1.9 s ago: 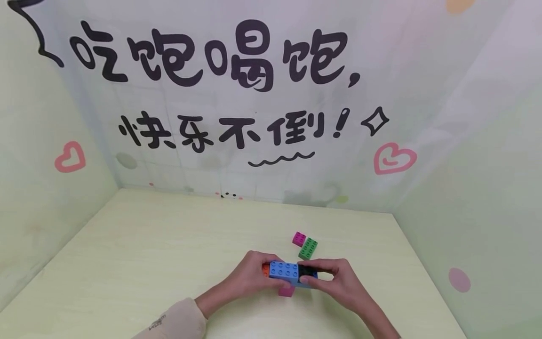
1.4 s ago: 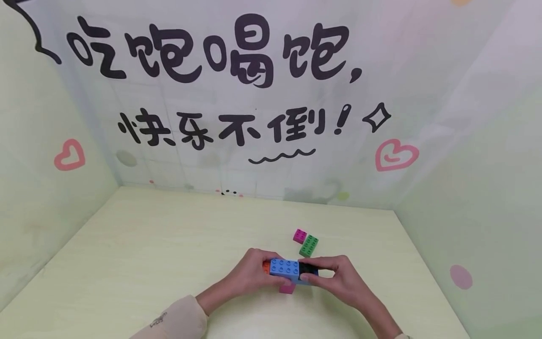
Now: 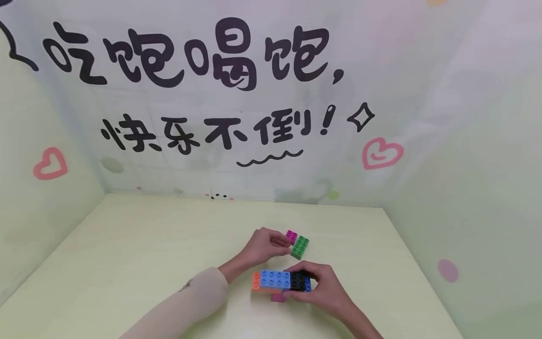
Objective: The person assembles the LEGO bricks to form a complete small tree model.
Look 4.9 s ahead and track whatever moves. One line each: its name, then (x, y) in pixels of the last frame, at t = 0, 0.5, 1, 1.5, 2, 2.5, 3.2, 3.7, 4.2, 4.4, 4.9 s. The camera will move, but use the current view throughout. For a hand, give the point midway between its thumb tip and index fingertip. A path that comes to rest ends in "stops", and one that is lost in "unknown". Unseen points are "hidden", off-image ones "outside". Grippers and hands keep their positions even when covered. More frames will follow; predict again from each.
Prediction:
green 2x4 LEGO brick: (299, 247) (302, 246) (301, 245) (287, 248) (284, 256) (283, 276) stops
left hand: (292, 248) (302, 251) (300, 249) (284, 251) (279, 260) (276, 277) stops

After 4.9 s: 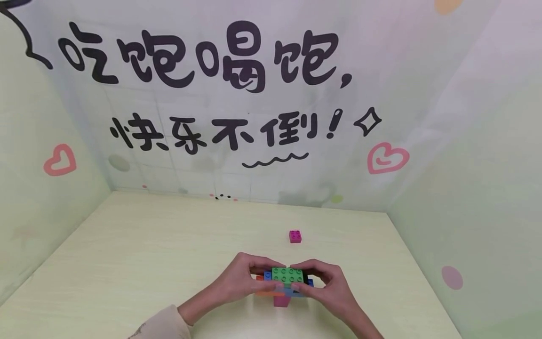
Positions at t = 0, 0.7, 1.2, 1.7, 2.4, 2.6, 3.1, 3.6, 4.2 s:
left hand: (283, 280) (284, 280) (285, 279) (284, 280) (284, 251) (287, 240) (298, 231) stops

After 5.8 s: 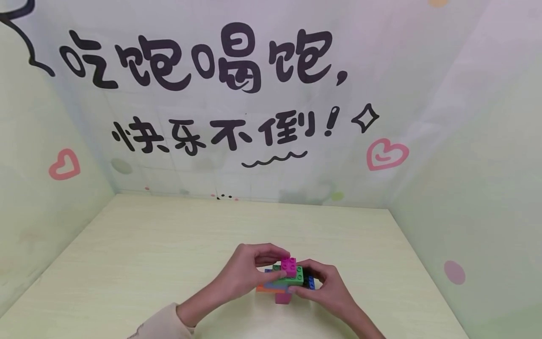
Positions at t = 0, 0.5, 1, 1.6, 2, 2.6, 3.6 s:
green 2x4 LEGO brick: (290, 278) (291, 279) (297, 274) (298, 271) (298, 270) (298, 269) (287, 280)
left hand: (289, 268) (289, 276) (291, 275) (289, 274) (290, 272) (289, 270) (260, 285)
right hand: (293, 280) (292, 280) (293, 276) (296, 269) (297, 268) (297, 269) (317, 290)

